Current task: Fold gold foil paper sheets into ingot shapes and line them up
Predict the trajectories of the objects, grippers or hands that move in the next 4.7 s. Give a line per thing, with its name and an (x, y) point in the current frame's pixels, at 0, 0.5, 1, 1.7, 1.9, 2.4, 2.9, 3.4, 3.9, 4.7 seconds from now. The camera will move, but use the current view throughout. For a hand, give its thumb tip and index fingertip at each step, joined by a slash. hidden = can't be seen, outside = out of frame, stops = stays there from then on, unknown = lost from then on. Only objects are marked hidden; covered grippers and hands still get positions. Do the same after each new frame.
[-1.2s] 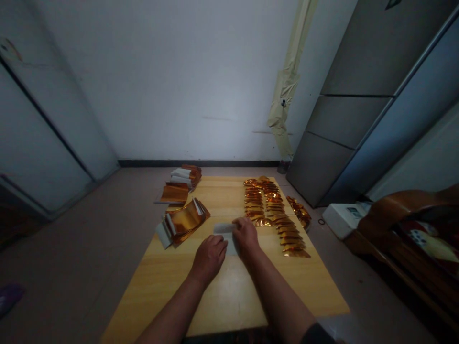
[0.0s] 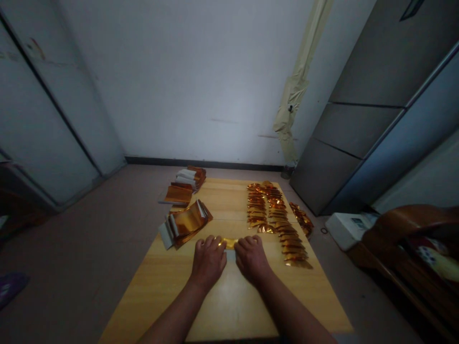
left hand: (223, 251)/(227, 243) (222, 253)/(227, 244) (224, 252)/(232, 249) (230, 255)/(231, 255) (229, 253)/(229, 258) (229, 254)/(232, 253) (228, 257)/(233, 256) (230, 256)/(232, 256) (223, 252)/(230, 251) (230, 253)/(230, 251)

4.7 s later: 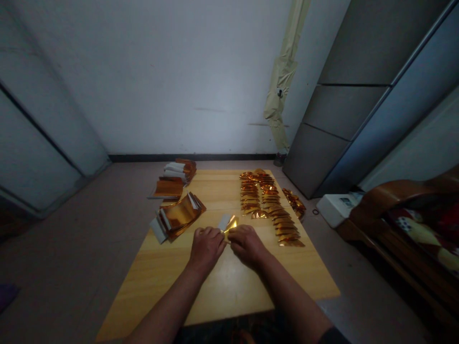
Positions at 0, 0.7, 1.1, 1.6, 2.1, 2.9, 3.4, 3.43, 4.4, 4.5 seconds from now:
left hand: (225, 240)/(225, 238) (224, 239)/(226, 237) (226, 239)/(225, 238) (223, 241)/(225, 239) (218, 243)/(227, 237) (219, 246)/(227, 239) (219, 245)/(226, 241) (219, 245)/(226, 241) (217, 234)/(218, 235) (216, 232)/(216, 236)
right hand: (234, 244)/(229, 246) (235, 239)/(230, 234) (229, 238)/(225, 228) (226, 240)/(224, 241) (229, 232)/(230, 236) (228, 230)/(229, 234) (233, 232)/(229, 232) (234, 232)/(229, 232) (229, 243)/(227, 244) (226, 247)/(224, 251)

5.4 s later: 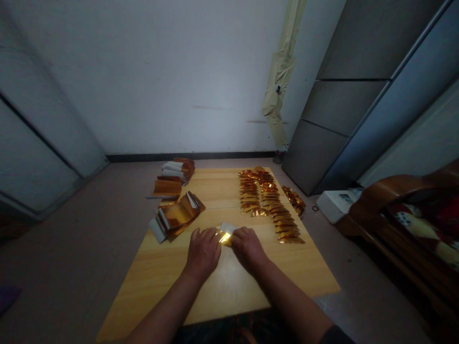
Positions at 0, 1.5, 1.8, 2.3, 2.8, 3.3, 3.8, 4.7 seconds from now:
right hand: (230, 243)/(230, 244) (232, 238)/(233, 239) (230, 234)/(232, 235) (231, 232)/(232, 234) (234, 232)/(232, 234) (233, 235)/(232, 232) (234, 243)/(230, 246) (229, 243)/(230, 247)

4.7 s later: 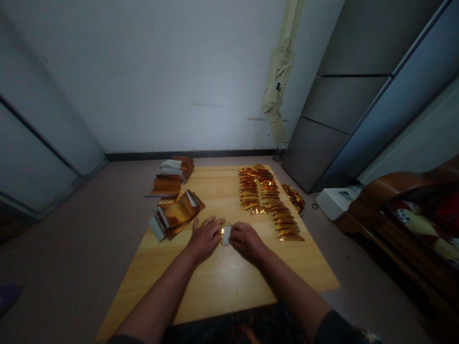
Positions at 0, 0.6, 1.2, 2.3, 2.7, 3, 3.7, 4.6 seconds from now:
right hand: (229, 241)/(230, 244) (229, 238)/(227, 242) (228, 236)/(230, 240) (236, 233)/(230, 232) (237, 234)/(232, 232) (230, 238)/(229, 236) (234, 235)/(231, 235) (222, 245)/(226, 244)

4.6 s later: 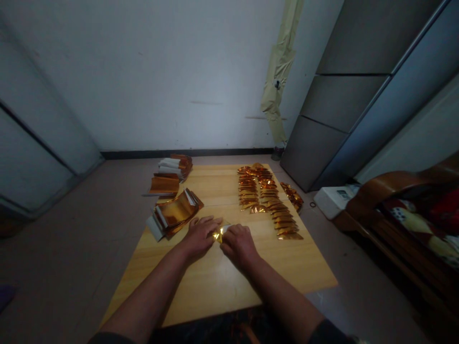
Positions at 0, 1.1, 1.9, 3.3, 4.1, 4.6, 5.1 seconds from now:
gold foil paper sheet: (219, 234) (229, 227) (230, 223) (231, 225) (230, 229) (229, 228) (230, 225)
left hand: (215, 236)/(222, 231) (228, 231)/(224, 235) (223, 222)/(226, 222) (223, 225)/(226, 220) (225, 233)/(228, 235) (223, 232)/(227, 232) (220, 226)/(222, 229)
right hand: (221, 244)/(224, 243) (236, 232)/(234, 234) (238, 225)/(237, 226) (240, 226)/(237, 225) (237, 232)/(238, 235) (237, 229)/(236, 231) (239, 222)/(241, 229)

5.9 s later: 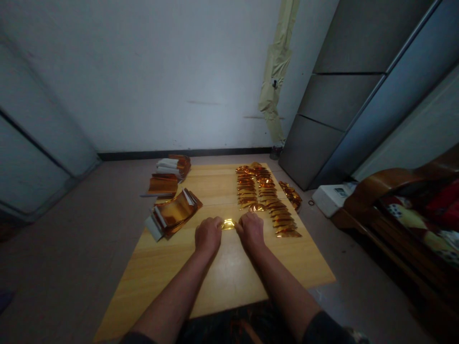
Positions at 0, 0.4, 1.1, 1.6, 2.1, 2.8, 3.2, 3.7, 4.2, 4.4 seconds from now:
left hand: (219, 225)/(223, 224) (221, 226)/(226, 225) (225, 229)/(227, 226) (221, 228)/(226, 227) (216, 229)/(226, 226) (220, 230)/(226, 227) (218, 230)/(225, 226) (221, 233)/(225, 233) (220, 225)/(223, 219) (219, 226)/(224, 223)
right hand: (237, 221)/(240, 225) (240, 223)/(240, 227) (240, 224)/(237, 225) (240, 226)/(236, 227) (225, 226)/(234, 222) (238, 227)/(236, 223) (238, 227)/(235, 226) (237, 230)/(236, 234) (234, 225)/(236, 228) (235, 225)/(236, 226)

